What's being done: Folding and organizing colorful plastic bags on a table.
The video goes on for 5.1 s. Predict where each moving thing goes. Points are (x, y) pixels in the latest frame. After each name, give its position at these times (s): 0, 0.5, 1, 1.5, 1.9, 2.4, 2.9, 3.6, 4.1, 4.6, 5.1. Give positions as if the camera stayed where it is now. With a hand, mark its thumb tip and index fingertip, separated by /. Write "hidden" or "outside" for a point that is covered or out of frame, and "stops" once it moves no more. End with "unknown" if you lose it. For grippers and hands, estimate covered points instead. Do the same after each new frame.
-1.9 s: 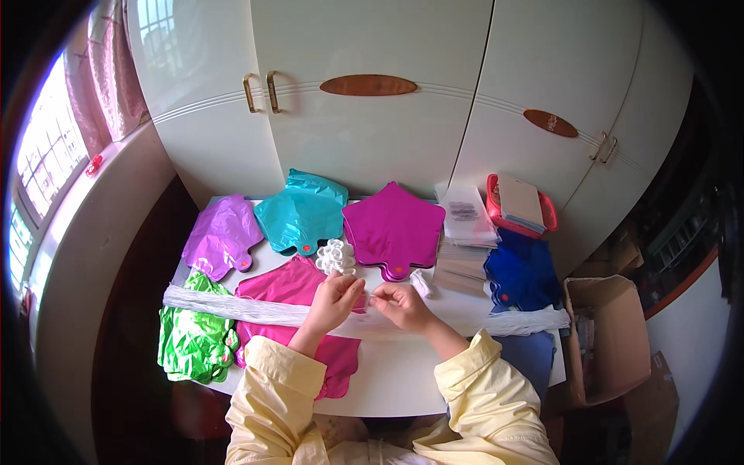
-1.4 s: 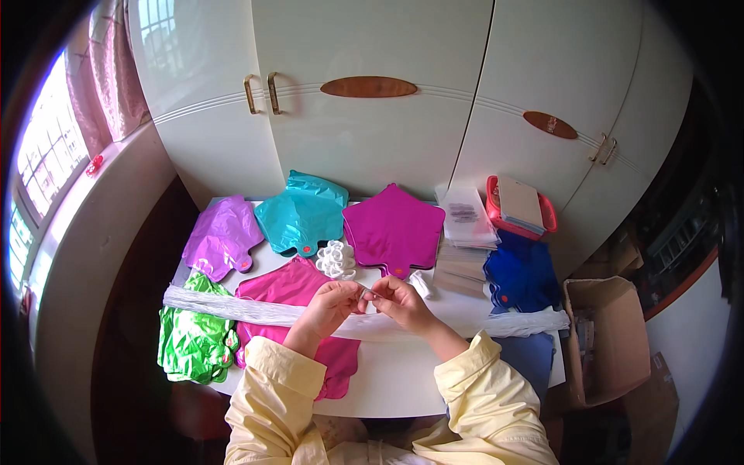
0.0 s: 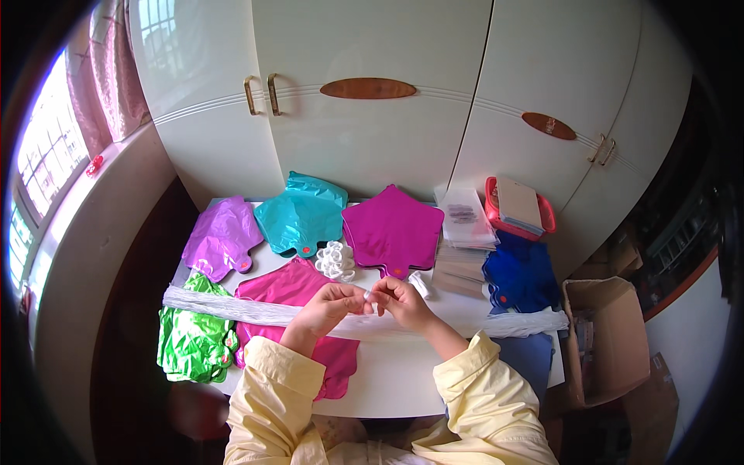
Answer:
small white ribbon coil: (367, 296) (369, 293) (369, 296) (371, 297) (367, 299) (371, 298) (368, 297) (363, 292) (360, 279) stops
left hand: (360, 298)/(371, 299) (358, 285)/(355, 291) (363, 286)/(362, 295) (367, 289)/(361, 303) (363, 282)/(360, 294) (364, 290)/(358, 297) (365, 291)/(363, 304) (353, 282)/(365, 292) (347, 273)/(362, 278) (347, 275)/(362, 279) (356, 278)/(367, 285)

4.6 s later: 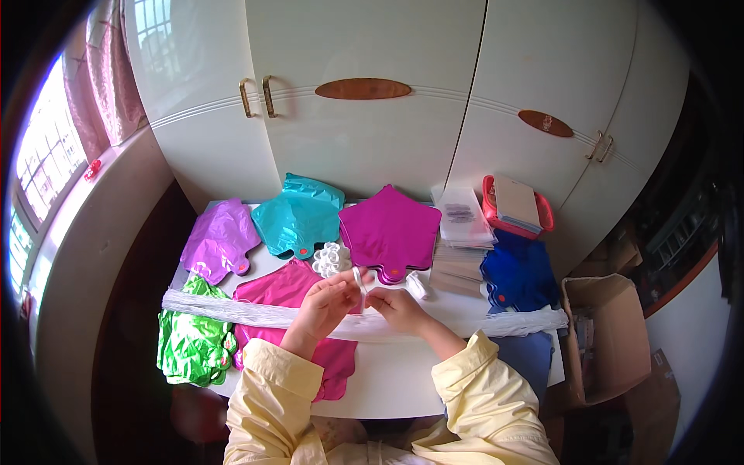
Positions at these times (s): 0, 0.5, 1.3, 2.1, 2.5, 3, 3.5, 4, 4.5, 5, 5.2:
small white ribbon coil: (358, 279) (361, 280) (365, 293) (367, 292) (367, 284) (364, 286) (370, 290) (367, 284) (360, 282) (371, 278) (369, 278)
left hand: (343, 276)/(358, 280) (352, 279)/(364, 286) (357, 293)/(366, 294) (360, 296)/(371, 293) (363, 293)/(369, 283) (360, 294)/(369, 289) (366, 298)/(374, 293) (363, 292)/(371, 282) (356, 287)/(362, 286) (361, 292)/(371, 278) (357, 293)/(370, 280)
right hand: (367, 300)/(367, 302) (368, 297)/(367, 303) (376, 290)/(373, 292) (372, 292)/(370, 293) (374, 290)/(374, 289) (370, 294)/(369, 289) (375, 288)/(378, 286) (376, 290)/(371, 282) (370, 291)/(362, 289) stops

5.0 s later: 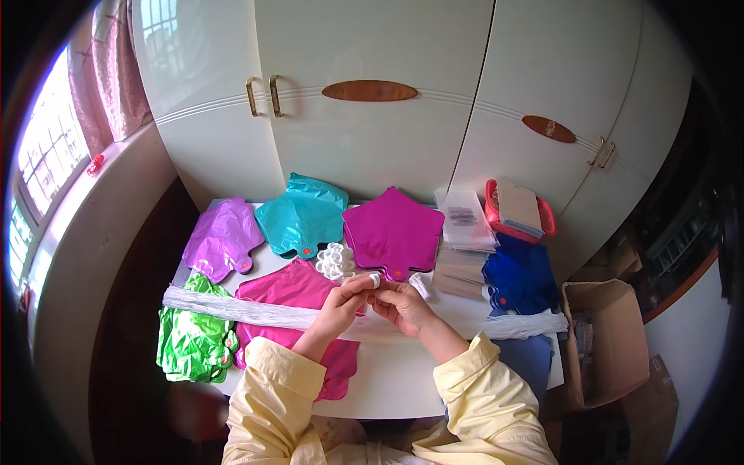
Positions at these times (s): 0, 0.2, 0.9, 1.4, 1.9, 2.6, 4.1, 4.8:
small white ribbon coil: (374, 279) (373, 279) (374, 286) (371, 297) (365, 300) (339, 252) hidden hidden
long bundle of white ribbons: (366, 329) (366, 329) (366, 329) (366, 329) (366, 329) (366, 329) (355, 312) (349, 298)
left hand: (364, 293)/(374, 279) (360, 293)/(374, 281) (371, 298)/(377, 290) (369, 301)/(373, 303) (369, 305)/(364, 296) (310, 260)/(305, 252) unknown
right hand: (378, 291)/(370, 283) (376, 298)/(365, 285) (373, 291)/(370, 291) (373, 297)/(370, 295) (367, 300)/(367, 298) (348, 255)/(348, 251) (418, 338)/(398, 309) (432, 317)/(426, 298)

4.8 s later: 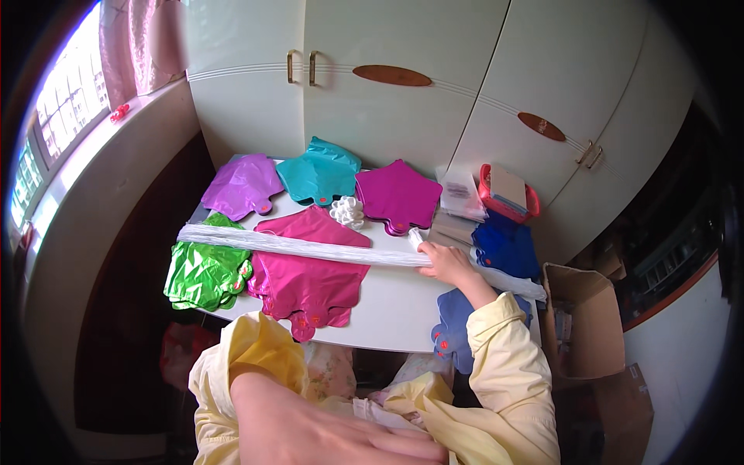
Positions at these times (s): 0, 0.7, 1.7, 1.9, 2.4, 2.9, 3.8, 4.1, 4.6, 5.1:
long bundle of white ribbons: (351, 255) (361, 256) (376, 256) (347, 265) (321, 280) (323, 387) (352, 398) (296, 398) stops
left hand: outside (409, 294)/(436, 243) (218, 200)/(224, 192) (187, 206)/(190, 203) (148, 220)/(148, 218) (119, 295)/(117, 295) (204, 354)/(199, 344) (182, 291)/(167, 276) (175, 270)/(180, 271) (175, 278)/(178, 278)
right hand: (428, 267)/(424, 249) (536, 271)/(531, 261) (554, 309)/(552, 299) (560, 308)/(559, 301) (562, 314)/(562, 303) (580, 344)/(582, 338) (498, 423)/(499, 414) (338, 345)/(326, 328) (250, 292)/(253, 261) (246, 287)/(247, 268)

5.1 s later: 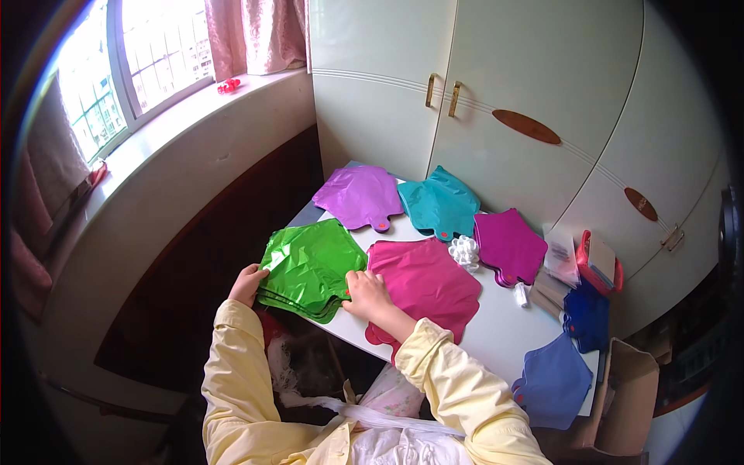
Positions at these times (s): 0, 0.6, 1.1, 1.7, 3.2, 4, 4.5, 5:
left hand: (267, 269)/(270, 269) (260, 286)/(266, 278) (260, 285)/(259, 276) (254, 281)/(261, 271) (373, 329)/(370, 322) (372, 320)/(365, 319) (373, 322)/(366, 319) (370, 325)/(369, 324)
right hand: (346, 300)/(352, 282) (342, 265)/(355, 251) (331, 260)/(329, 248) (340, 291)/(345, 291) (418, 353)/(411, 333) (416, 342)/(402, 328) (421, 308)/(421, 299) (397, 337)/(388, 319)

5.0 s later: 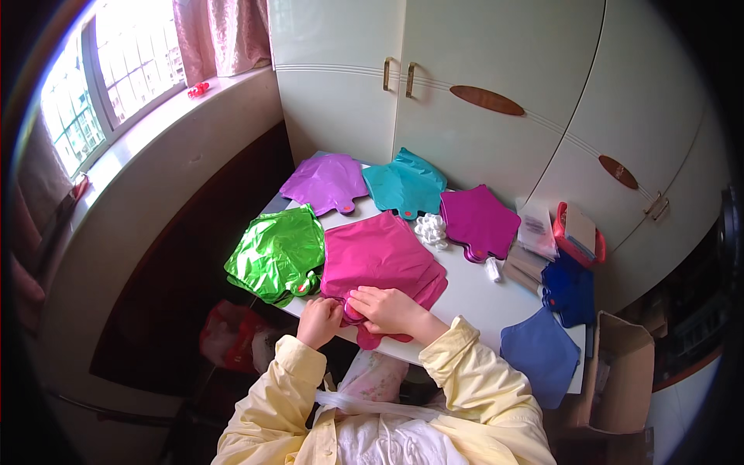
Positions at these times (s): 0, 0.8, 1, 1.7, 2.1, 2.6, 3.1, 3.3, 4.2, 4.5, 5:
stack of gray-blue foil balloons: (541, 355) (541, 355) (541, 355) (541, 355) (541, 355) (548, 356) (551, 358) (556, 361) (562, 363) (568, 364) (571, 363)
left hand: (339, 308)/(338, 307) (335, 325)/(335, 308) (331, 324)/(329, 307) (343, 308)/(332, 282) (343, 313)/(332, 285) (403, 374)/(401, 366) (456, 379)/(465, 367) (465, 382)/(477, 368) (555, 317)/(575, 315) (543, 310)/(563, 314) (555, 310)/(563, 310)
right hand: (366, 318)/(355, 300) (378, 318)/(370, 305) (374, 332)/(368, 314) unknown

